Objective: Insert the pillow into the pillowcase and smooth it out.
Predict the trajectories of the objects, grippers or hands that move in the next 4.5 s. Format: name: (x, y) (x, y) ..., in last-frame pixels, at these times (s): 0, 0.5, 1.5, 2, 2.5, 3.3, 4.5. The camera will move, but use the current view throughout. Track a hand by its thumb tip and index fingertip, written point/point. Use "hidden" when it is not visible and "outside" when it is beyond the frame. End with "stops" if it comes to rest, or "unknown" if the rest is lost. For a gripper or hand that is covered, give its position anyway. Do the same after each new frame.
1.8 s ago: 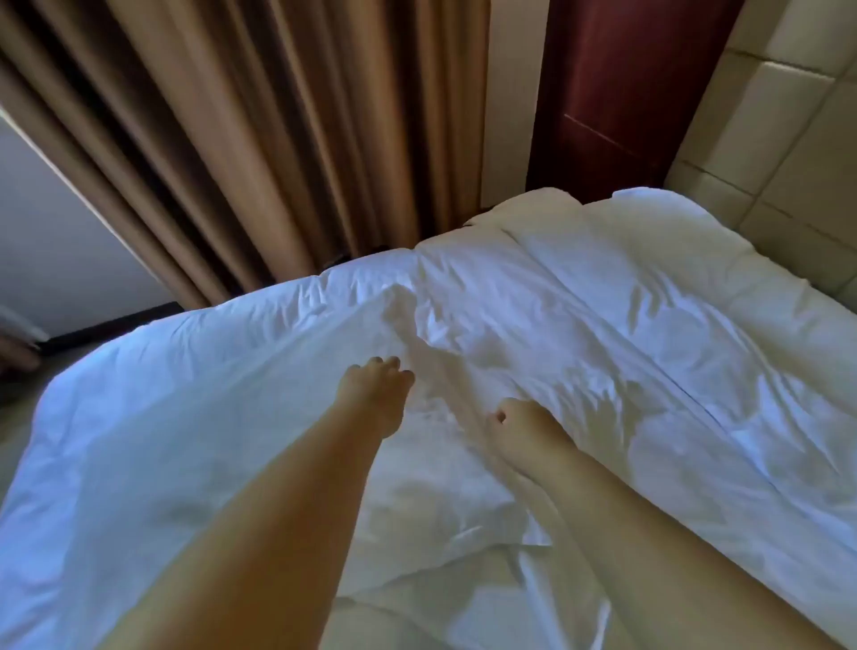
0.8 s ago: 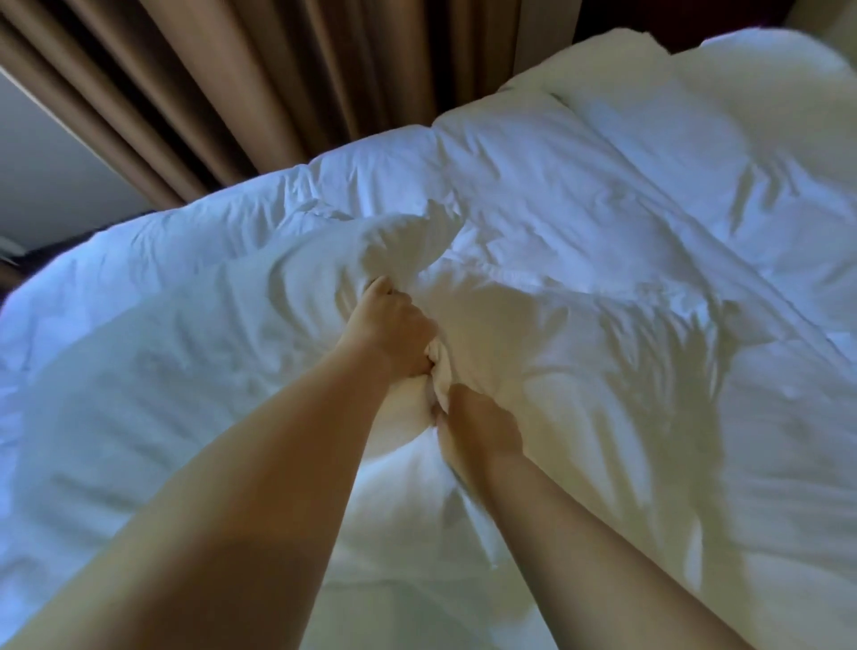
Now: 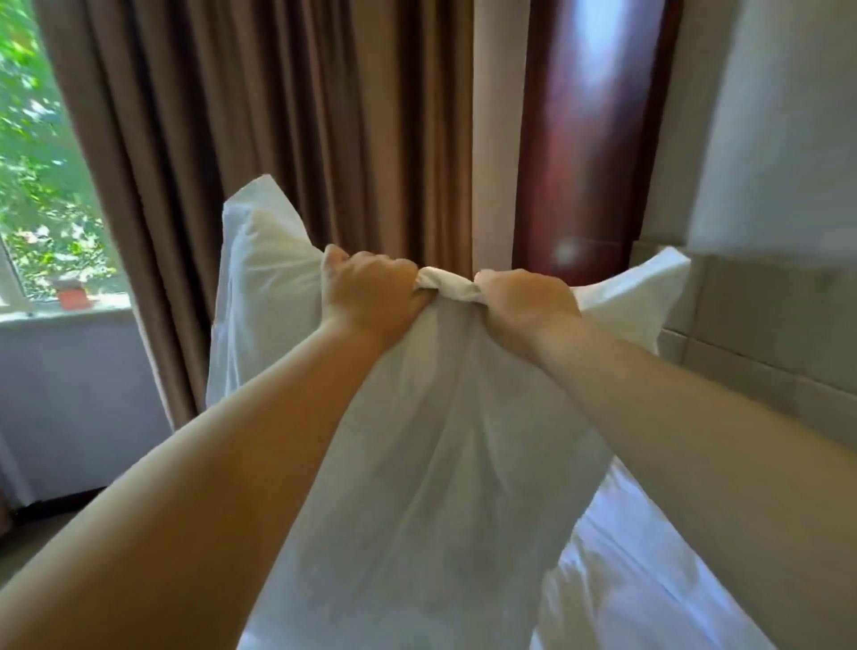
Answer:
white pillow in pillowcase: (422, 469) outside outside (796, 358) (675, 410) (661, 383) (651, 409)
left hand: (431, 274)/(397, 288) outside (855, 347)/(834, 343) (783, 243)/(784, 228) (693, 299)/(692, 285) (685, 278)/(684, 264) (694, 291)/(689, 291)
right hand: (495, 293)/(483, 293) outside outside (851, 254)/(840, 257) (732, 307)/(723, 313) (738, 291)/(740, 296) (745, 318)/(738, 299)

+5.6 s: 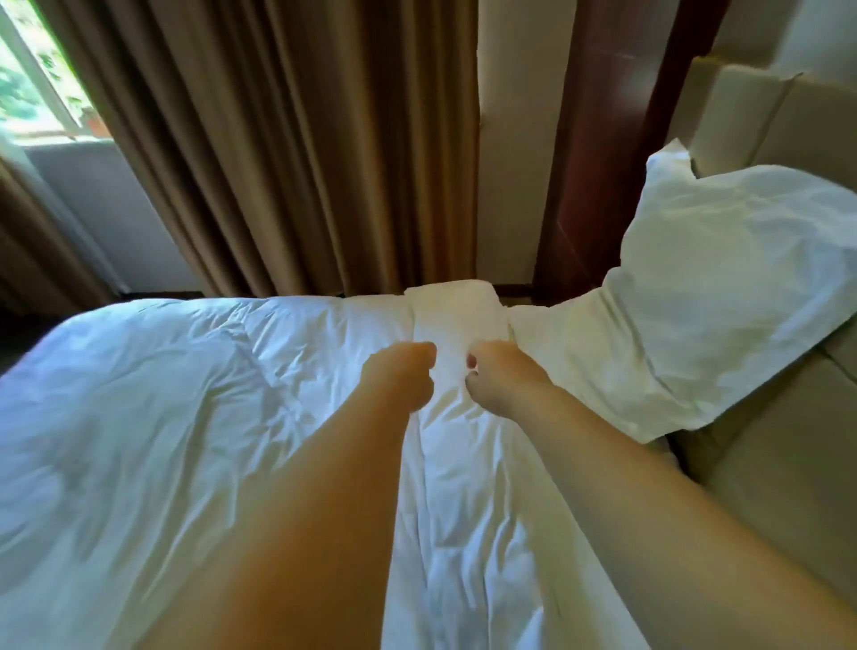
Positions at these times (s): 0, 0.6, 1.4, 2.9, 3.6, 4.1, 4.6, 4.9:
white pillow in pillowcase: (147, 456) (147, 456) (147, 456) (147, 452) outside outside outside outside
left hand: (416, 372)/(430, 355) outside outside (149, 516)/(145, 524) outside outside outside outside
right hand: (474, 369)/(470, 366) outside (133, 627)/(152, 596) (131, 540)/(135, 556) outside outside outside outside

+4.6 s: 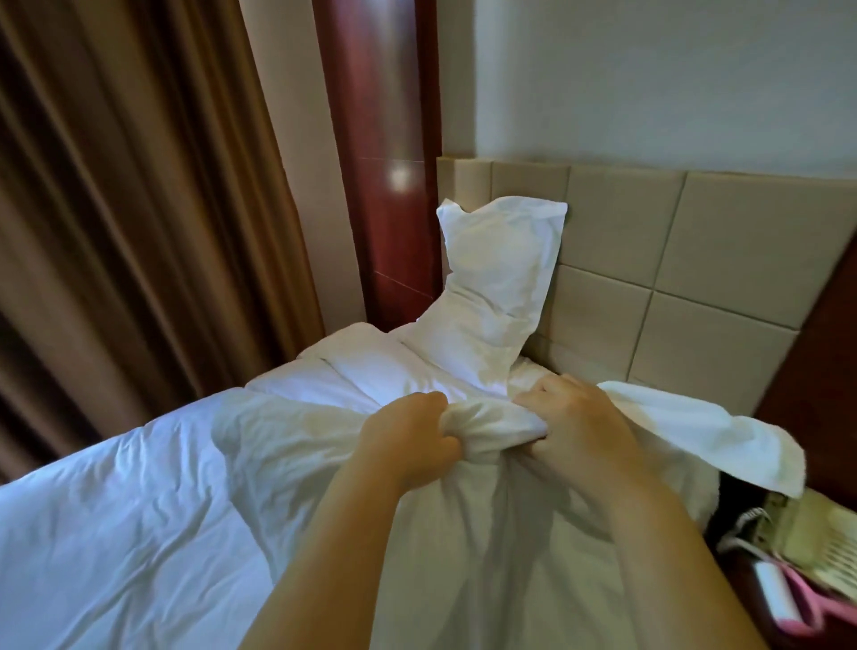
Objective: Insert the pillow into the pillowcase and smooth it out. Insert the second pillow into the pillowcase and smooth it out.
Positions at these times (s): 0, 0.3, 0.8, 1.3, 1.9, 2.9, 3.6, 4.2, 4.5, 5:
white pillow in pillowcase: (482, 536) (530, 577) (533, 590) (542, 444) (603, 288) (631, 356) (658, 354) stops
left hand: (448, 436)/(437, 431) (495, 463)/(502, 458) (511, 491)/(510, 470) (523, 313)/(525, 312) (579, 159)/(579, 159) (652, 227)/(657, 221) (622, 243)/(620, 243) (586, 299)/(584, 299) (612, 277)/(608, 278) (628, 292)/(618, 293)
right hand: (530, 441)/(513, 419) (559, 493)/(569, 458) (578, 479)/(586, 477) (575, 314)/(596, 318) (633, 185)/(652, 175) (703, 228)/(717, 225) (674, 229)/(674, 228) (602, 283)/(602, 281) (621, 271)/(619, 271) (636, 286)/(635, 286)

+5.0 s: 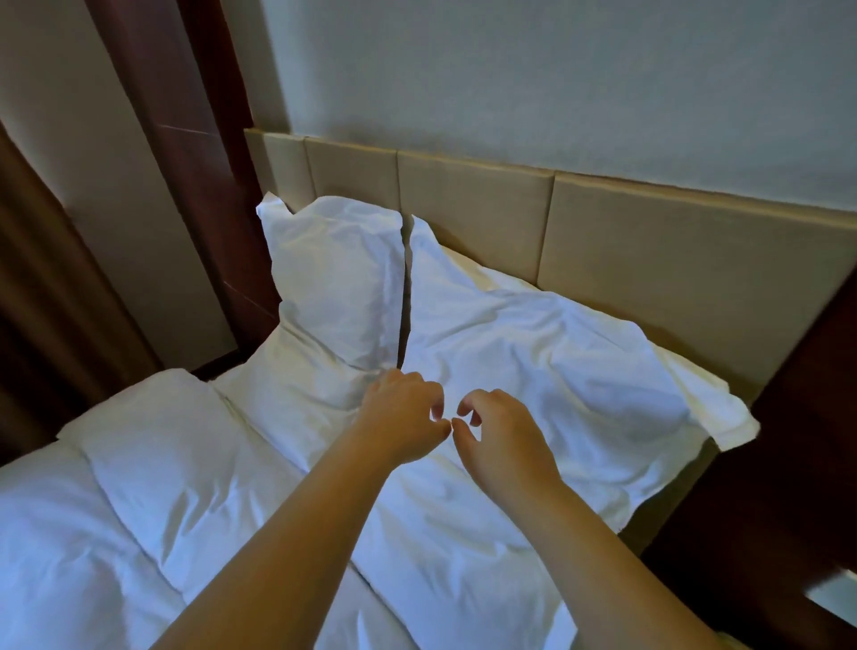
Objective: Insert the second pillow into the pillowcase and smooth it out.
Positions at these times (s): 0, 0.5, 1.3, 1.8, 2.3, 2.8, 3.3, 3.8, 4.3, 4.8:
left hand: (453, 410)/(441, 405) (385, 437)/(386, 428) (307, 483)/(313, 472) (321, 479)/(323, 472) (324, 482)/(327, 480) (298, 503)/(301, 500) (323, 498)/(325, 491) (311, 515)/(319, 499) outside outside
right hand: (457, 412)/(459, 405) (401, 442)/(405, 431) (316, 531)/(311, 522) (330, 487)/(335, 485) (332, 492)/(328, 494) (304, 502)/(302, 504) (326, 540)/(325, 530) (324, 549)/(323, 540) outside/(421, 638) outside

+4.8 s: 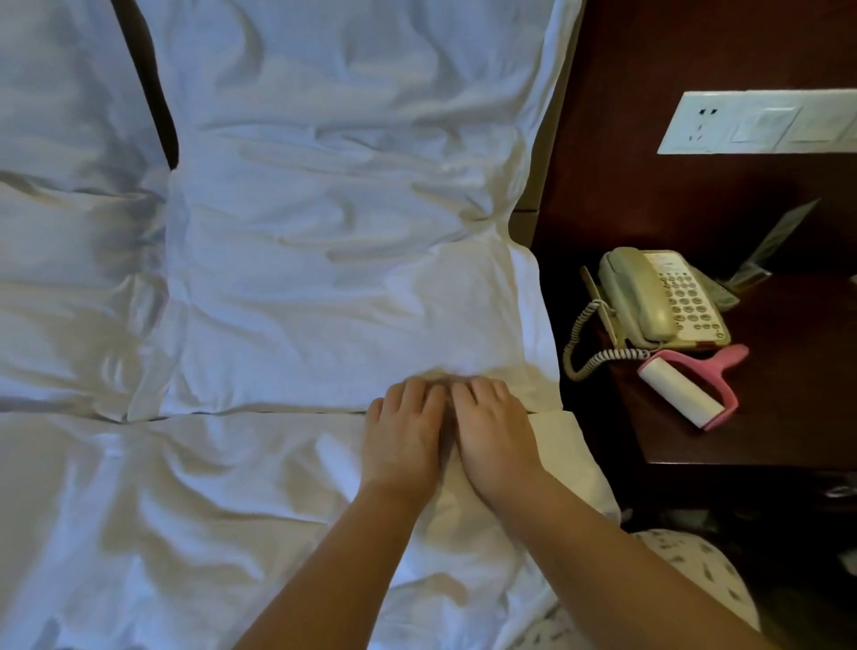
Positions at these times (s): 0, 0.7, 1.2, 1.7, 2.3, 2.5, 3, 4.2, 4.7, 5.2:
white pillow in pillowcase: (355, 194) (355, 194) (348, 218) (350, 213) (340, 222) (331, 230) (331, 230) (331, 230) (331, 230) (322, 181)
left hand: (445, 431)/(438, 405) (427, 447)/(417, 439) (424, 413)/(424, 386) (447, 435)/(434, 441) (496, 441)/(507, 407) (509, 439)/(515, 408) (519, 480)/(524, 436) (478, 82)/(475, 91) outside outside
right hand: (458, 426)/(453, 408) (466, 437)/(472, 418) (488, 452)/(482, 411) (484, 434)/(478, 429) (525, 420)/(528, 417) (527, 435)/(533, 426) (520, 486)/(538, 454) (566, 56)/(553, 72) outside outside

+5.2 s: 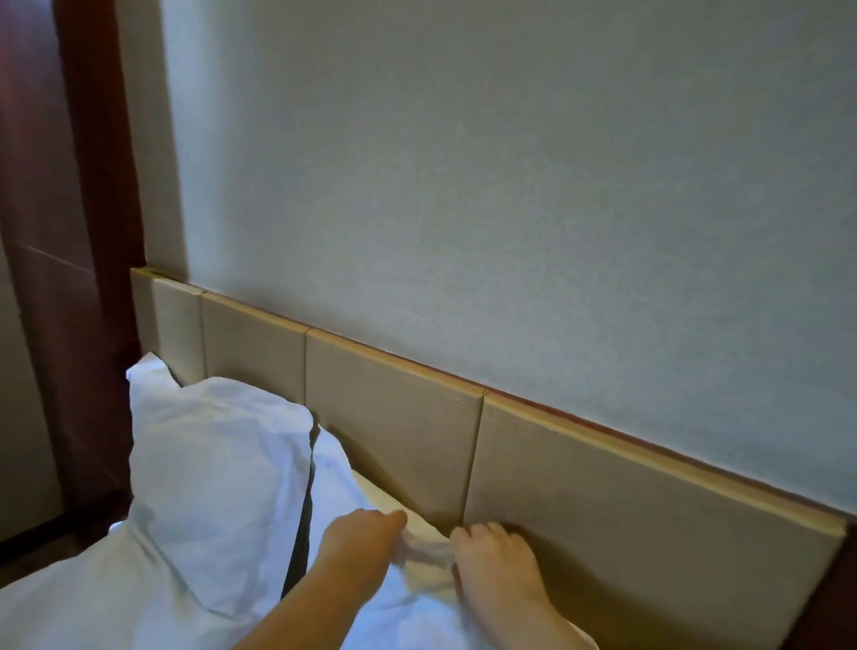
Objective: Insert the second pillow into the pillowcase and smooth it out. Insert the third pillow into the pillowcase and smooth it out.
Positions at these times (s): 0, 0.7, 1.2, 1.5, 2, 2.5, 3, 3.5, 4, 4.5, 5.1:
white pillow in pillowcase: (408, 603) (417, 585) (403, 583) (412, 596) (453, 600) outside hidden hidden hidden hidden hidden
left hand: (395, 548)/(403, 518) (459, 483)/(458, 471) (571, 621)/(564, 586) (579, 631)/(561, 619) (656, 585)/(649, 554) outside unknown
right hand: (457, 550)/(454, 537) (472, 526)/(490, 508) (566, 634)/(553, 595) (585, 640)/(573, 612) outside/(645, 631) outside unknown

